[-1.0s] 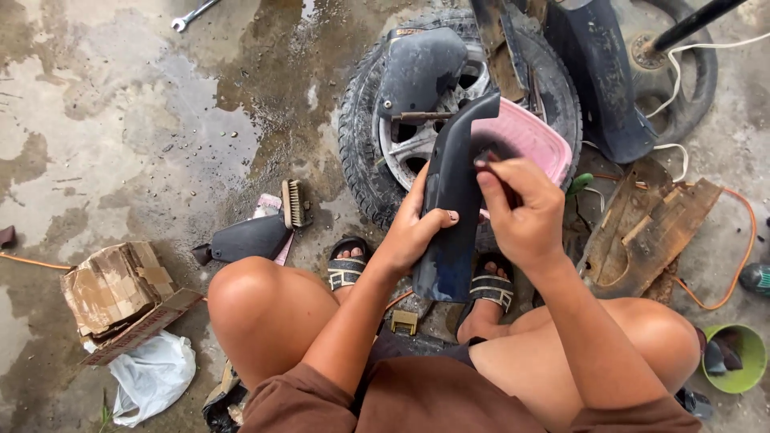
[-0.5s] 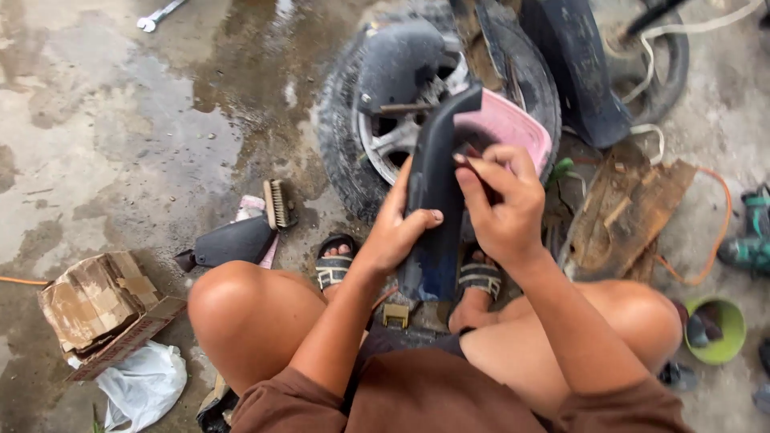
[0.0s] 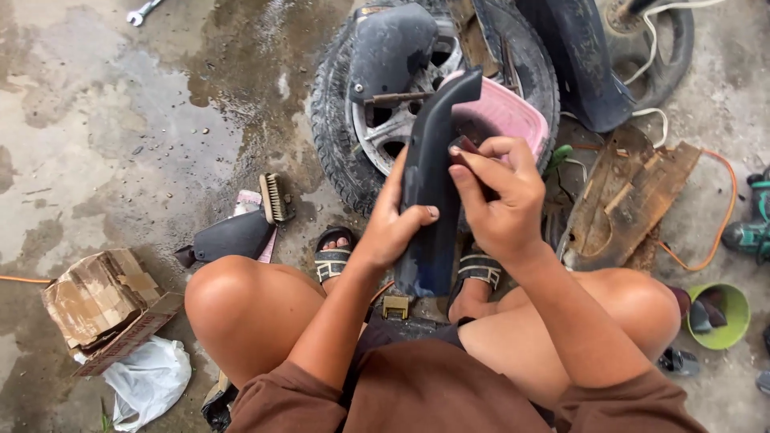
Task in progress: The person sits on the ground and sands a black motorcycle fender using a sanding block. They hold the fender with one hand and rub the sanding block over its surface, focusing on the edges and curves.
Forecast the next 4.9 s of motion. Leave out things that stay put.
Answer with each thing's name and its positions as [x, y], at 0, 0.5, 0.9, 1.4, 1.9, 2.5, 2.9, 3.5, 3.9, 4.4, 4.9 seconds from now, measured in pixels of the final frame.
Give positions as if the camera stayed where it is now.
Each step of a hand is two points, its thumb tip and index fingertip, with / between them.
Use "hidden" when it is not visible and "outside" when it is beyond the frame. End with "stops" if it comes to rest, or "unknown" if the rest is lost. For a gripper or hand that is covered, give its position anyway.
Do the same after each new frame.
dark red sanding block: [469, 156] [467, 165] [464, 181] [463, 191] [465, 186] [463, 153] [460, 154] [469, 145] [473, 137] [475, 139] [480, 144]
left hand: [436, 208]/[413, 136] [425, 198]/[408, 137] [421, 204]/[406, 140] [419, 202]/[403, 137] [423, 207]/[409, 141] [440, 215]/[420, 147] [441, 209]/[417, 140] [444, 205]/[423, 142] [446, 209]/[422, 145] [445, 204]/[430, 146] [441, 202]/[428, 142]
right hand: [460, 163]/[456, 149] [452, 175]/[450, 162] [448, 191]/[449, 183] [447, 200]/[448, 192] [449, 197]/[449, 189] [470, 160]/[459, 139] [465, 163]/[458, 143] [478, 149]/[464, 132] [481, 140]/[470, 123] [482, 149]/[475, 125] [493, 142]/[475, 128]

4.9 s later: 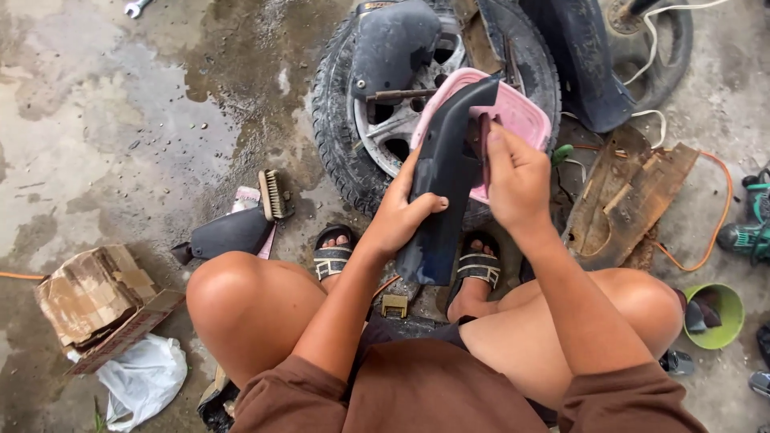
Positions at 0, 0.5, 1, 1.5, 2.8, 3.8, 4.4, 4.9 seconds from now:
black plastic motorcycle fender: [444, 178] [434, 175] [437, 184] [411, 167] [424, 179] [438, 184] [443, 192] [440, 185]
dark red sanding block: [485, 138] [459, 156] [464, 150] [433, 164] [446, 174] [451, 210] [459, 214] [532, 153]
left hand: [446, 197]/[432, 136] [438, 193]/[431, 138] [438, 204]/[437, 148] [421, 184]/[412, 132] [420, 192]/[420, 147] [434, 196]/[450, 146] [427, 207]/[438, 157] [428, 199]/[438, 150]
right hand: [498, 137]/[480, 122] [469, 162]/[459, 135] [471, 161]/[461, 141] [436, 174]/[428, 149] [451, 186]/[440, 169] [453, 225]/[438, 205] [461, 220]/[449, 204] [543, 137]/[525, 118]

